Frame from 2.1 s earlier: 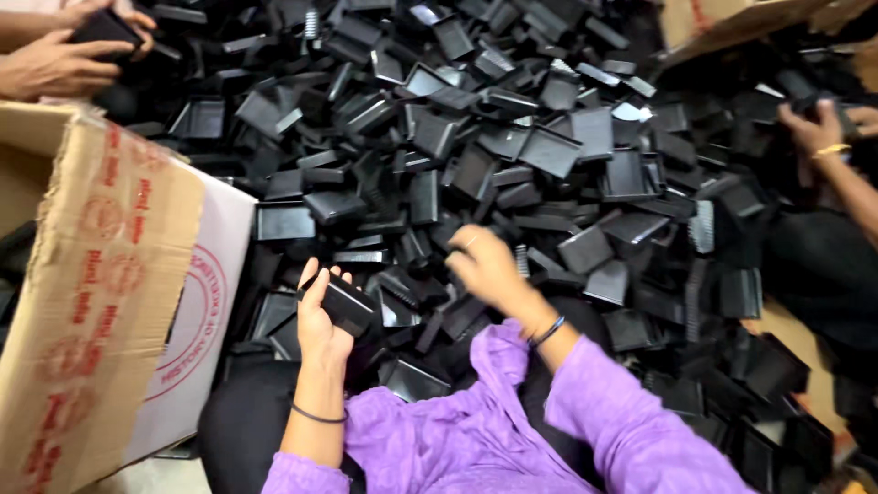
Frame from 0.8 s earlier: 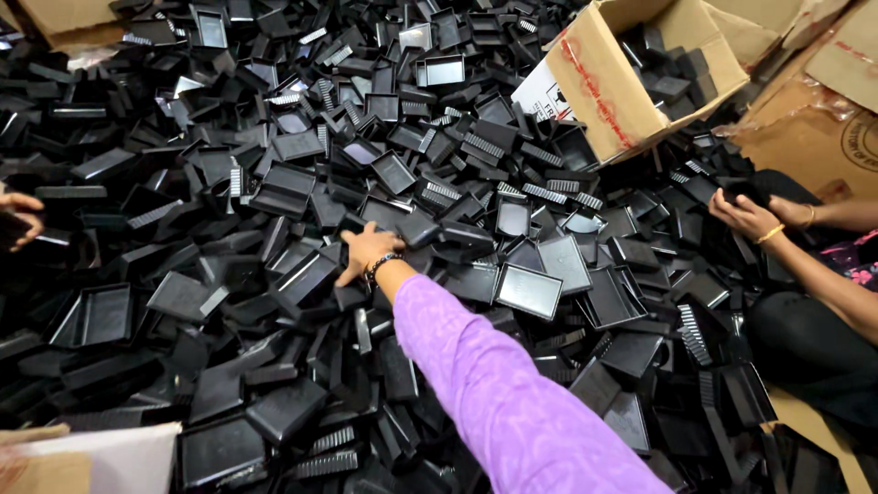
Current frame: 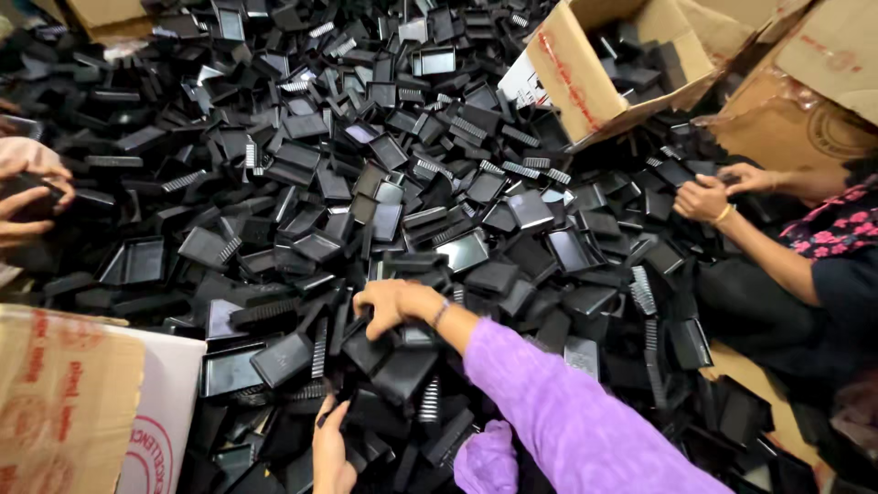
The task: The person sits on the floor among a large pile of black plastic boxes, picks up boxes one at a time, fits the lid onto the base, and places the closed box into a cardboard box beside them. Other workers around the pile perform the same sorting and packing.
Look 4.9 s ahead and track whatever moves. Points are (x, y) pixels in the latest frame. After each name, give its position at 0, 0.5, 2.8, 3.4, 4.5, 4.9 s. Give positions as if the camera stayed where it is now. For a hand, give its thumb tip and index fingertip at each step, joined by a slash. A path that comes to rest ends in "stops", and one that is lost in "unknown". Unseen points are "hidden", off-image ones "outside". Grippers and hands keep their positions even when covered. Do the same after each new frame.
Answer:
black plastic box base: (329, 410) (302, 400) hidden hidden hidden hidden
black plastic box base: hidden hidden (389, 440) (352, 450) outside hidden
black plastic box lid: hidden hidden hidden (432, 366) outside hidden
black plastic box base: hidden hidden hidden hidden (366, 308) (356, 418)
left hand: (344, 402)/(339, 385) (318, 379)/(301, 379) (352, 399)/(353, 392) (300, 413)/(343, 386) outside (318, 404)/(333, 419)
right hand: (376, 336)/(364, 314) (448, 339)/(450, 323) (412, 413)/(412, 403) (425, 392)/(437, 349) (370, 324)/(375, 308) (378, 417)/(369, 409)

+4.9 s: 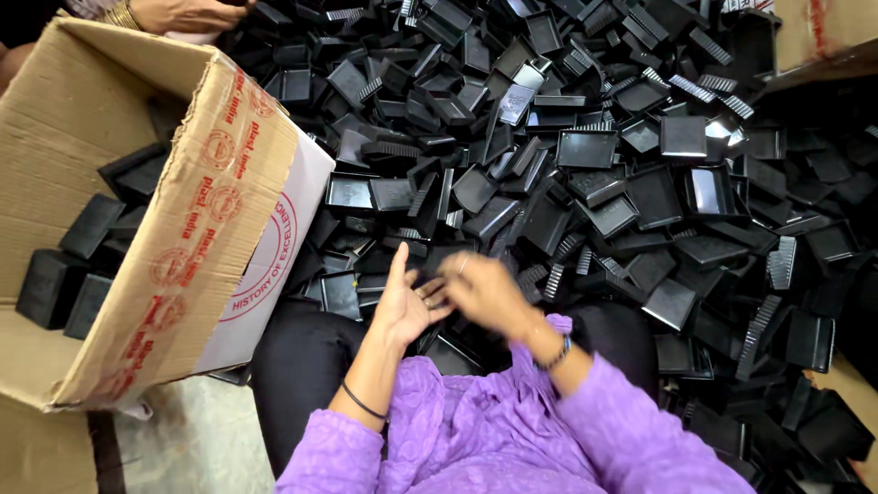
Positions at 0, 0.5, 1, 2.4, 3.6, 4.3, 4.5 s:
black plastic box base: (436, 272) (400, 294) (414, 280) (87, 251) hidden hidden hidden
black plastic box lid: hidden (433, 190) (422, 263) (100, 236) hidden hidden hidden
black plastic box base: hidden hidden hidden (442, 206) (414, 301) (412, 314) (276, 304)
black plastic box lid: hidden hidden hidden hidden (431, 243) (417, 306) (281, 299)
left hand: (407, 251)/(415, 269) (380, 244)/(391, 250) (382, 238)/(420, 235) (66, 292)/(38, 273) (395, 228)/(426, 230) (386, 269)/(388, 287) (208, 285)/(209, 296)
right hand: (454, 279)/(449, 269) (430, 206)/(440, 176) (432, 282)/(442, 251) (424, 218)/(442, 205) (428, 284)/(452, 234) (424, 344)/(428, 316) (422, 300)/(423, 279)

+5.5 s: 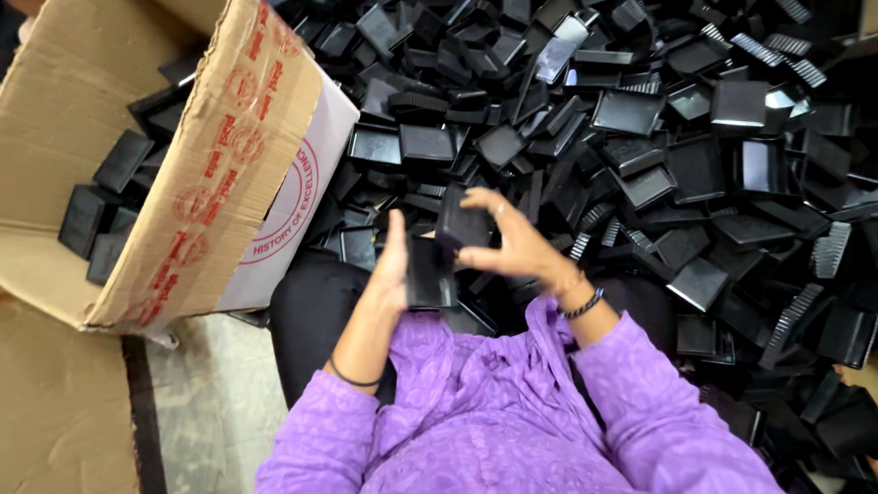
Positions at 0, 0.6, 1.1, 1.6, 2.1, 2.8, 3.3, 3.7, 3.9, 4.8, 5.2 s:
black plastic box base: (428, 274) (452, 283) (450, 307) (441, 273) (76, 118) (123, 133) stops
black plastic box lid: (464, 220) (474, 274) (466, 301) (445, 267) (76, 114) (123, 130) stops
black plastic box base: hidden hidden hidden (467, 241) (465, 231) (359, 242) (435, 267) (433, 246) (411, 271) hidden hidden
black plastic box lid: hidden hidden hidden hidden hidden (411, 243) (452, 252) (437, 240) (412, 265) hidden hidden
black plastic box base: hidden hidden hidden hidden hidden hidden hidden hidden hidden (390, 241) (369, 278)
left hand: (393, 212)/(453, 230) (442, 215)/(484, 241) (435, 235)/(486, 250) (395, 228)/(425, 245) (181, 125)/(26, 132) (302, 214)/(350, 197) (396, 213)/(435, 201) (438, 247)/(425, 209) (424, 258)/(408, 213) (355, 204)/(359, 201) (349, 221)/(364, 223)
right hand: (468, 256)/(470, 206) (482, 327)/(476, 260) (474, 355)/(467, 293) (451, 318)/(459, 278) (470, 247)/(476, 244) (423, 257)/(427, 230) (452, 282)/(464, 250) (445, 284)/(455, 250) (445, 283)/(443, 264) (429, 251)/(425, 243) (455, 246)/(457, 232)

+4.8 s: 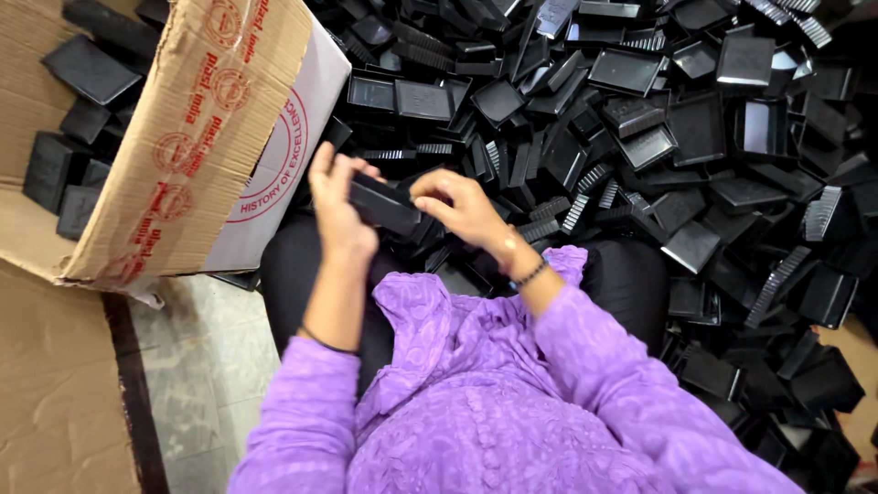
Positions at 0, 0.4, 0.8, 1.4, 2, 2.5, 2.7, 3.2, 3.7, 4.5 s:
black plastic box base: (383, 203) (363, 240) (446, 255) (436, 244) (419, 252) hidden hidden hidden hidden hidden
black plastic box lid: hidden (431, 188) (479, 207) (468, 222) (419, 247) hidden hidden hidden hidden hidden
black plastic box base: hidden hidden hidden hidden hidden (543, 150) (448, 187) (397, 201) (450, 227) (432, 208)
black plastic box lid: hidden hidden hidden hidden hidden hidden hidden (472, 145) (476, 185) (433, 201)
left hand: (347, 163)/(350, 161) (341, 180)/(357, 183) (452, 180)/(463, 195) (387, 182)/(442, 185) (433, 238)/(421, 197) (79, 5)/outside (417, 152)/(405, 162) (392, 160)/(381, 155) (454, 167)/(463, 175) (435, 188)/(430, 155)
right hand: (423, 214)/(419, 206) (449, 210)/(450, 196) (463, 237)/(504, 179) (458, 250)/(474, 210) (440, 265)/(443, 243) (535, 155)/(543, 160) (475, 204)/(477, 199) (471, 152)/(478, 140) (466, 215)/(503, 174) (450, 227)/(453, 202)

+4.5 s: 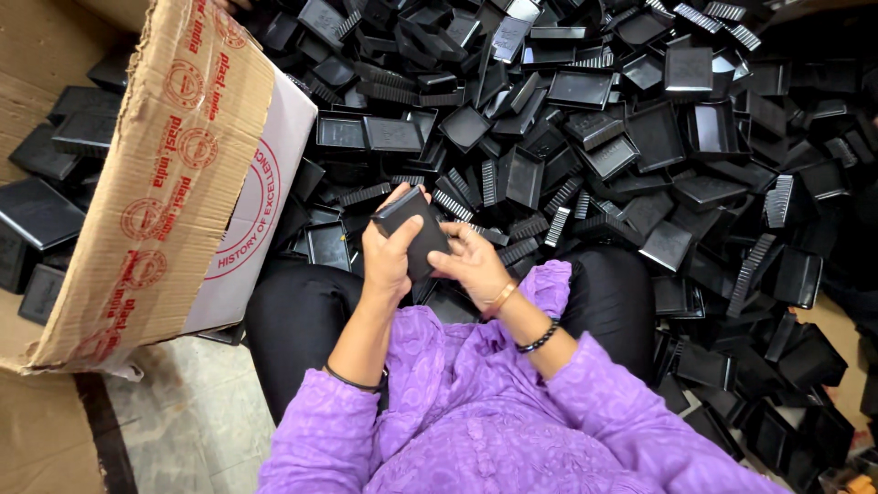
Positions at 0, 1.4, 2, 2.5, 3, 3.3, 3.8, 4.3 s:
black plastic box base: hidden (385, 242) (422, 250) (422, 254) hidden hidden hidden hidden
black plastic box lid: hidden (480, 202) (442, 224) (427, 246) hidden hidden hidden hidden
black plastic box base: hidden hidden (512, 188) (512, 188) (499, 171) (451, 198) (386, 230) (433, 254)
black plastic box lid: hidden hidden hidden hidden hidden hidden (440, 130) (450, 224)
left hand: (414, 218)/(405, 185) (375, 191)/(363, 199) (382, 190)/(432, 188) (373, 207)/(405, 222) unknown
right hand: (433, 254)/(433, 228) (462, 211)/(469, 189) (443, 251)/(456, 204) (433, 298)/(443, 258) (481, 155)/(487, 170) (452, 193)/(454, 200) (440, 147)/(447, 130) (438, 262)/(478, 194)

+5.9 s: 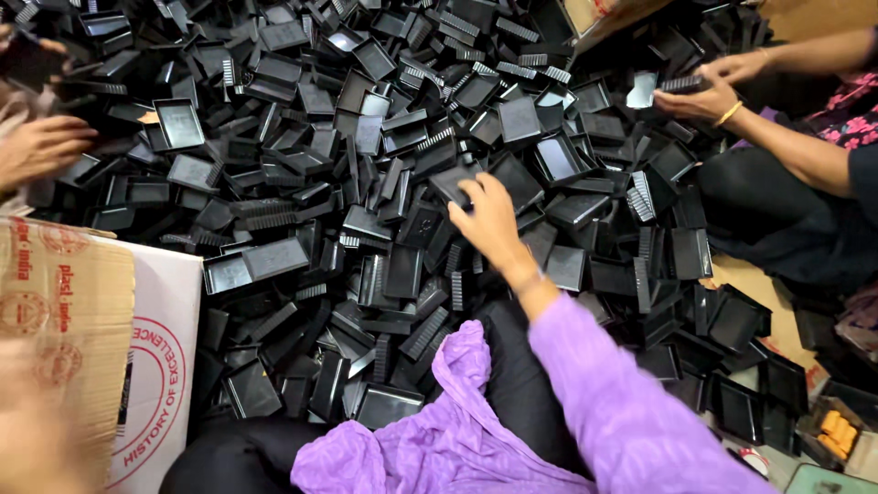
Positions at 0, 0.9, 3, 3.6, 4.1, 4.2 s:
black plastic box base: (456, 187) (364, 345) hidden hidden hidden hidden
black plastic box base: hidden hidden (482, 208) (373, 322) (351, 337) (355, 342)
left hand: (157, 330)/(67, 316) (344, 304)/(353, 297) (340, 287)/(330, 290) (342, 305)/(342, 283) (332, 301)/(332, 293) (337, 303)/(338, 295)
right hand: (451, 212)/(463, 193) (404, 272)/(402, 251) (485, 220)/(502, 203) (381, 337)/(389, 291) (368, 181)/(405, 145) (361, 194)/(389, 159)

